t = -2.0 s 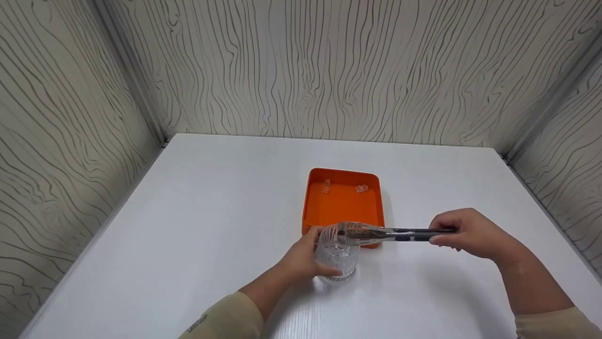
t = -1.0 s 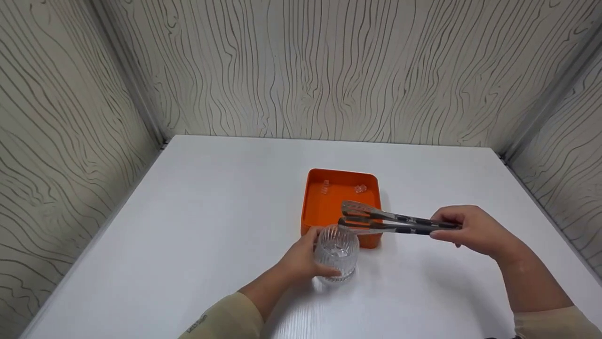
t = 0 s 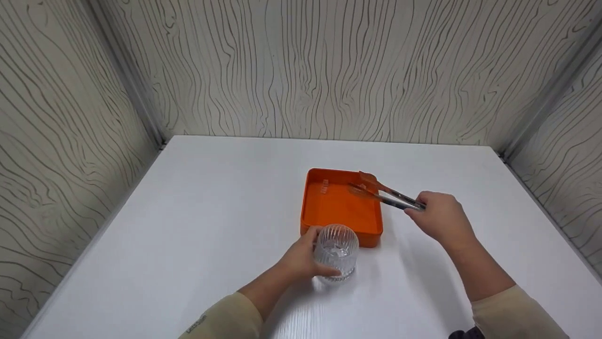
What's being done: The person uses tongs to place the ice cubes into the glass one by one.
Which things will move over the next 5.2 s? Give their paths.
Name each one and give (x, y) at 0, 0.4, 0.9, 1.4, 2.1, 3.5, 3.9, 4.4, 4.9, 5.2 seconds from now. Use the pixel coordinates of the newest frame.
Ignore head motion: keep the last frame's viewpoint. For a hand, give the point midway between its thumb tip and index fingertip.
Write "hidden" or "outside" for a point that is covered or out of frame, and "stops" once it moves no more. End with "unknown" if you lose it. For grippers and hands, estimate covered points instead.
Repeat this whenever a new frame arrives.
metal tongs with black grips: (388, 194) (381, 197) (380, 199) (376, 200) (377, 201) (387, 194) (393, 198) (395, 218) (394, 234) (395, 234)
clear ice cube: (356, 189) (356, 189) (356, 189) (356, 189) (350, 187) (341, 181) (342, 186) (337, 212) (337, 237) hidden
right hand: (418, 220) (404, 221) (400, 221) (398, 222) (399, 220) (419, 217) (431, 221) (436, 236) (439, 247) (439, 248)

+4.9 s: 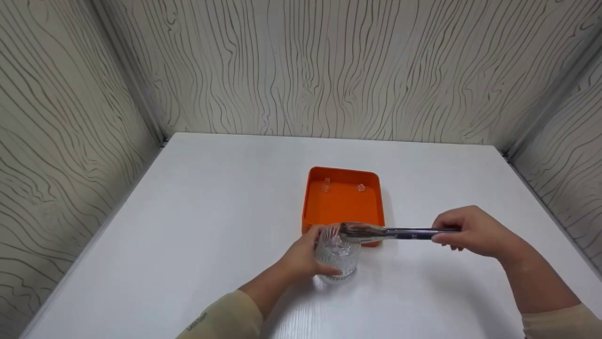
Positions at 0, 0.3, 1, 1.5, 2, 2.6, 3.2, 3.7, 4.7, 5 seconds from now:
metal tongs with black grips: (396, 234) (397, 234) (398, 207) (394, 197) (389, 195) (384, 196) (380, 198) (382, 198) (391, 195) (392, 194)
clear ice cube: (361, 187) (361, 187) (361, 187) (361, 187) (361, 187) (361, 187) (361, 187) (355, 186) (353, 183) (348, 181)
right hand: (441, 248) (441, 248) (438, 229) (426, 220) (414, 217) (405, 216) (404, 217) (403, 218) (422, 218) (425, 218)

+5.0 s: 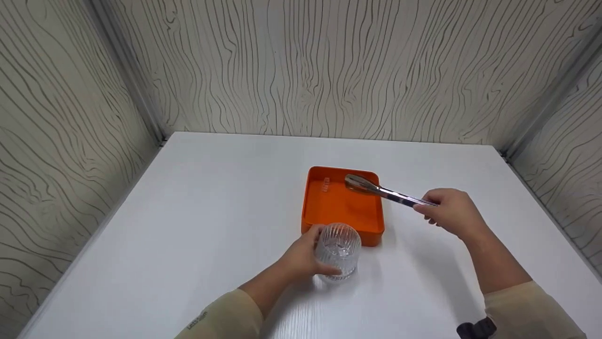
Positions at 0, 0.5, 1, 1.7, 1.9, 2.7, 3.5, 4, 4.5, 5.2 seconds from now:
metal tongs with black grips: (391, 194) (389, 195) (386, 205) (387, 228) (388, 230) (387, 215) (368, 197) (360, 199) (357, 198) (352, 199)
clear ice cube: (348, 181) (342, 181) (334, 195) (334, 226) (335, 231) hidden hidden hidden hidden hidden
right hand: (424, 217) (424, 219) (423, 227) (431, 243) (430, 245) (427, 234) (397, 219) (384, 221) (381, 220) (375, 219)

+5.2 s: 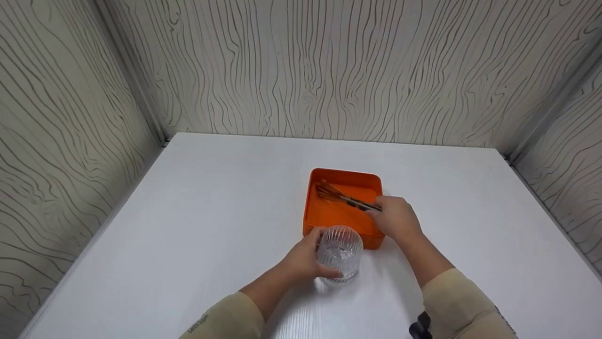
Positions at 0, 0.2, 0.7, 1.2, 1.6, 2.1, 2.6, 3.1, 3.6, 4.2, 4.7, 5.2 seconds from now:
metal tongs with black grips: (354, 202) (354, 202) (361, 200) (375, 197) (379, 199) (380, 217) (387, 234) (385, 232) (383, 221) (368, 200) (359, 196) (349, 196)
clear ice cube: (321, 189) (321, 189) (324, 188) (331, 185) (331, 188) (327, 211) (334, 232) hidden hidden hidden hidden hidden
right hand: (377, 222) (378, 222) (387, 221) (406, 219) (414, 222) (420, 235) (432, 248) (427, 248) (423, 241) (400, 223) (384, 219) (373, 220)

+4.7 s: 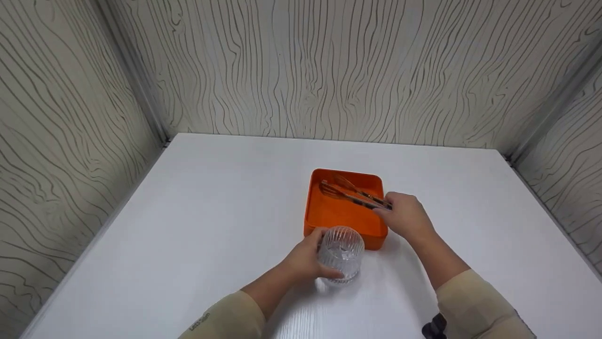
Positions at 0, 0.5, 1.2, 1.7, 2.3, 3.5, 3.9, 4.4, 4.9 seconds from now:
metal tongs with black grips: (360, 197) (350, 196) (349, 198) (350, 198) (350, 200) (354, 204) (351, 203) stops
right hand: (386, 220) (374, 220) (373, 220) (374, 219) stops

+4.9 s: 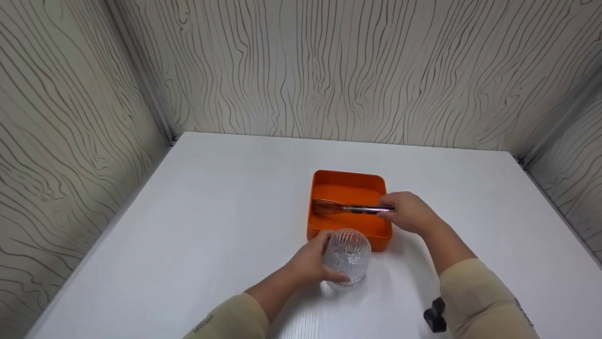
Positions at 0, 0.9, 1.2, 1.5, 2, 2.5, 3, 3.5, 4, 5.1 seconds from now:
metal tongs with black grips: (356, 209) (356, 212) (356, 213) (359, 216) (356, 219) (356, 220) (368, 211) (385, 203) (402, 216) (411, 238)
clear ice cube: hidden hidden hidden hidden hidden (312, 220) (320, 207) (333, 197) (343, 211) hidden
right hand: (385, 223) (385, 227) (387, 228) (389, 230) (385, 233) (387, 234) (400, 227) (421, 221) (444, 235) (454, 255)

